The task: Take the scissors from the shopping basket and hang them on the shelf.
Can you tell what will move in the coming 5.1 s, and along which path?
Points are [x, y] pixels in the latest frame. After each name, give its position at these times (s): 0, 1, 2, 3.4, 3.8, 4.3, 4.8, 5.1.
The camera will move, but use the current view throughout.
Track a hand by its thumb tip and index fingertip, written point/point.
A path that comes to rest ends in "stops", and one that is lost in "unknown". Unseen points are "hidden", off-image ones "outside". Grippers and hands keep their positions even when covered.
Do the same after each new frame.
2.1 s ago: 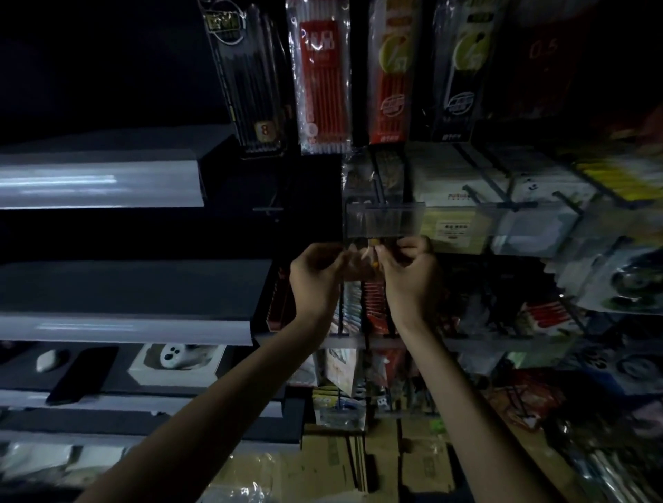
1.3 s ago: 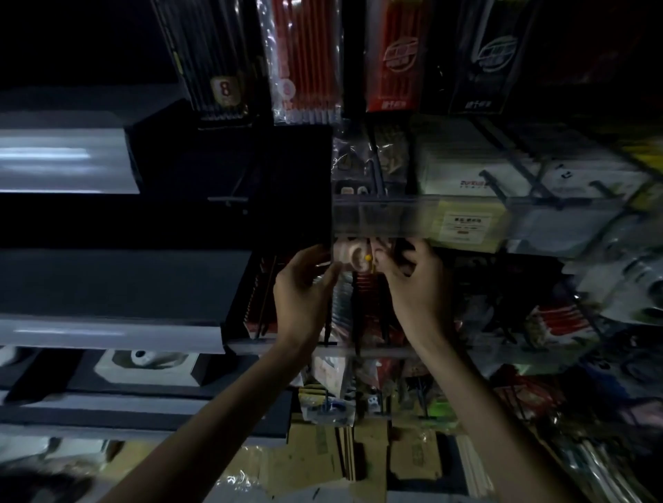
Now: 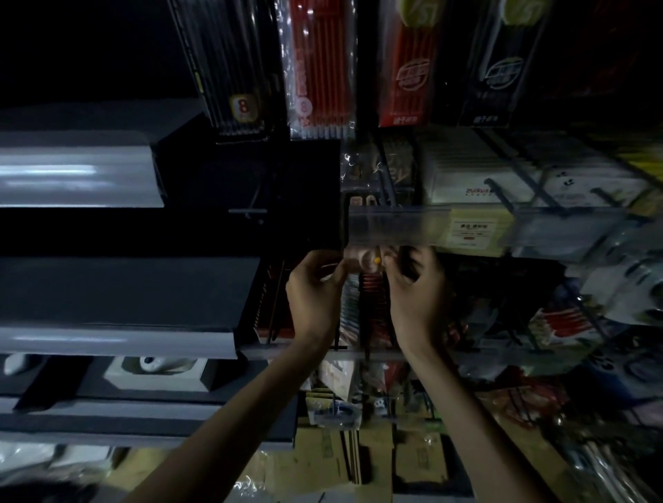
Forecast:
left hand: [349, 260]/[343, 256] outside unknown
right hand: [390, 255]/[408, 241] outside unknown

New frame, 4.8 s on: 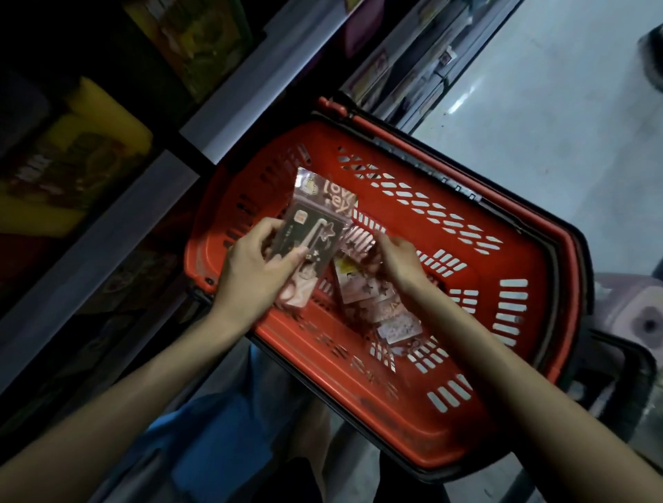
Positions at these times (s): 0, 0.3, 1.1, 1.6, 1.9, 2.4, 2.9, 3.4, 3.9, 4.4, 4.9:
pink scissors pack: [309, 244] [308, 240] [301, 227] [500, 209] hidden hidden hidden hidden hidden hidden hidden
purple scissors pack: hidden hidden [384, 245] [645, 273] hidden hidden hidden hidden hidden hidden hidden
left hand: [302, 250]/[296, 237] [299, 250]/[297, 233] [291, 246]/[287, 229] [511, 213]/[531, 146] unknown
right hand: [377, 230]/[367, 254] [363, 262]/[376, 250] [407, 270]/[405, 266] outside unknown

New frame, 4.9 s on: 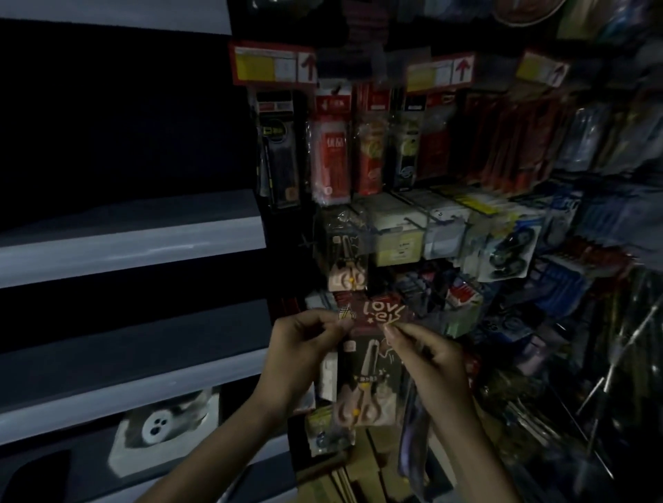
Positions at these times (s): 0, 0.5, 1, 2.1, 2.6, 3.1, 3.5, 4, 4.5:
pink scissors pack: [368, 368] [404, 313] [410, 299] [381, 276] [377, 274] [380, 272] [379, 275] [375, 272] [365, 254]
purple scissors pack: [413, 434] [426, 378] [423, 353] [389, 313] [387, 314] [399, 313] [403, 316] [417, 351] [387, 332]
clear plastic price tag holder: [350, 247] [350, 247] [367, 244] [374, 218] [374, 220] [379, 240] stops
left hand: [345, 323]/[348, 336] [364, 279]/[364, 273] [361, 263]/[360, 256] [360, 257]/[366, 224] [358, 262]/[369, 237] [343, 288]/[346, 279] [353, 296]/[353, 297] [355, 301]/[351, 300] [348, 278]/[344, 280]
right hand: [389, 329]/[383, 323] [416, 295]/[416, 290] [411, 281]/[412, 281] [381, 245]/[377, 249] [377, 244]/[375, 255] [379, 243]/[382, 258] [379, 250]/[378, 261] [378, 293]/[380, 302] [370, 268]/[372, 274]

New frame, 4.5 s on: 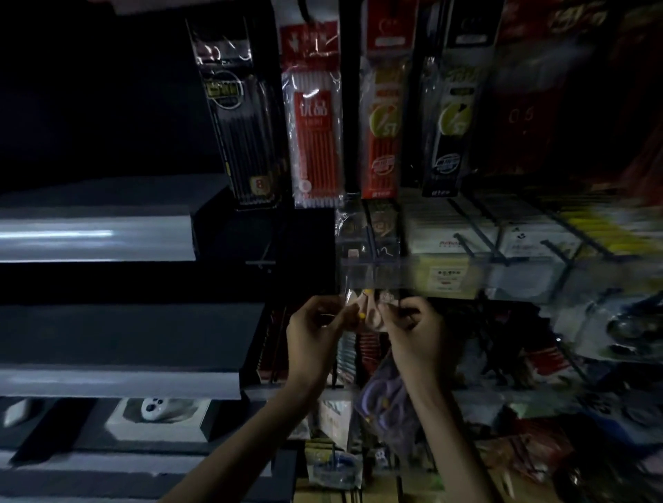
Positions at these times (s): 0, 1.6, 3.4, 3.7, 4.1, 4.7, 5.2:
purple scissors pack: [388, 399] [383, 383] [383, 387] [358, 365] [385, 364] [393, 376] [417, 369]
left hand: [351, 307]/[347, 308] [354, 301]/[345, 296] [349, 412]/[351, 393] [340, 402]/[337, 389] [373, 409]/[365, 375] [361, 340]/[363, 344] [350, 286]/[360, 293]
right hand: [383, 301]/[393, 307] [381, 292]/[387, 293] [434, 326]/[398, 322] [396, 339]/[409, 330] [397, 338]/[394, 329] [406, 334]/[394, 334] [428, 328]/[426, 325]

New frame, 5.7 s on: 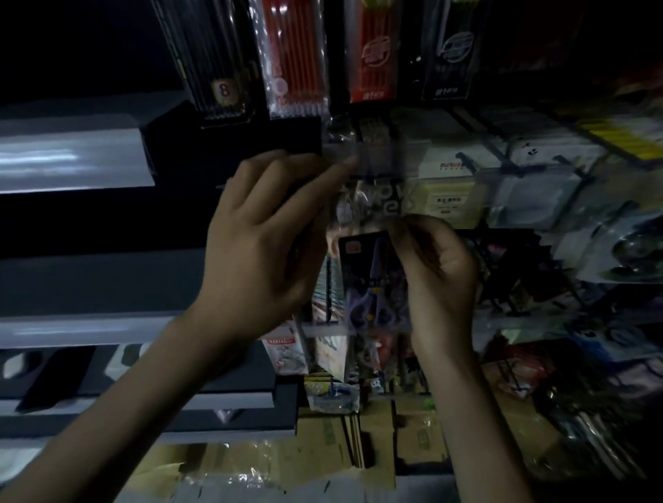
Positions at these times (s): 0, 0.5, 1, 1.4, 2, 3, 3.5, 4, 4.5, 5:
purple scissors pack: [373, 272] [362, 252] [360, 250] [362, 244] [365, 236] [363, 217] [363, 212] stops
clear plastic price tag holder: [375, 163] [376, 147] [382, 155] [371, 196] stops
left hand: [315, 205]/[331, 160] [317, 221]/[342, 158] [322, 232]/[348, 174] [311, 289]/[322, 256] [336, 261]/[328, 240] [334, 232]/[336, 229] [333, 232]/[317, 217] [344, 237]/[342, 230] [338, 232]/[332, 232] [343, 245]/[332, 235]
right hand: [395, 226]/[394, 224] [382, 199]/[381, 204] [381, 199]/[378, 208] [386, 212]/[390, 206] [386, 251]/[411, 230] [371, 233]/[394, 215] [373, 244]/[401, 213] [360, 240]/[387, 209] [360, 228]/[374, 225] [367, 231]/[384, 219]

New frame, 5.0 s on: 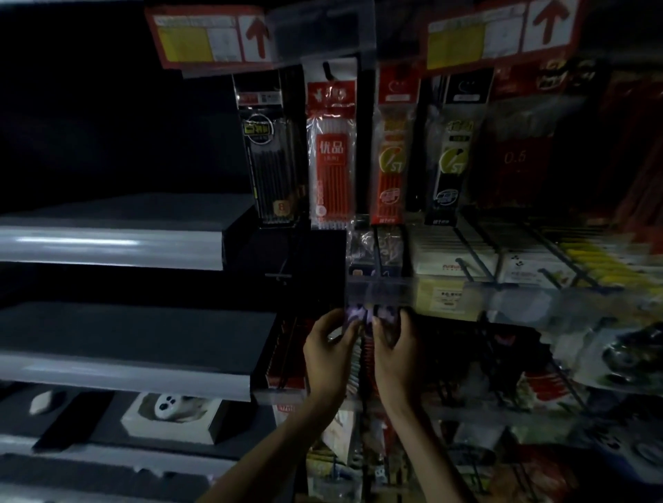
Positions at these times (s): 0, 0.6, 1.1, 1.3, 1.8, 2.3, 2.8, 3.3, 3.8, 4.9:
purple scissors pack: [373, 297] [357, 302] hidden hidden hidden hidden hidden hidden hidden hidden
left hand: [358, 323]/[348, 313] [293, 387]/[291, 370] outside outside unknown
right hand: [379, 314]/[395, 304] [318, 378]/[316, 372] outside outside unknown

